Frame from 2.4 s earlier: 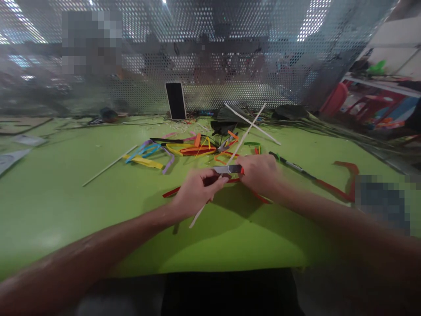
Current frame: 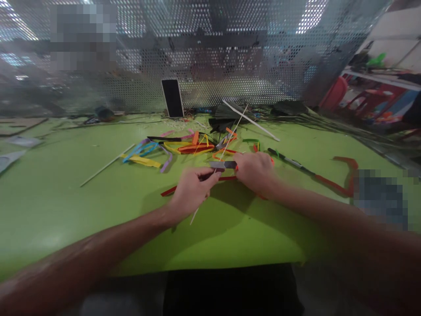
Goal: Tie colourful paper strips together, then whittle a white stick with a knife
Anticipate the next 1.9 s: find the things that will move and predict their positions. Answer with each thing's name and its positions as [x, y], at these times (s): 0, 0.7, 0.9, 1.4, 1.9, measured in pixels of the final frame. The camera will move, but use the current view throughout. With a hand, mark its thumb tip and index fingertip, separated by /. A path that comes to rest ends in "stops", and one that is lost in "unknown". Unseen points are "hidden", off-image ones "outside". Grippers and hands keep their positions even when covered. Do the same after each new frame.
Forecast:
red utility knife: [235, 165] [243, 157] [243, 156] [251, 147] [252, 147]
right hand: [241, 162]/[238, 165] [248, 157]/[246, 160] [248, 157]/[246, 159] [255, 149]/[253, 150] [257, 148]/[255, 150]

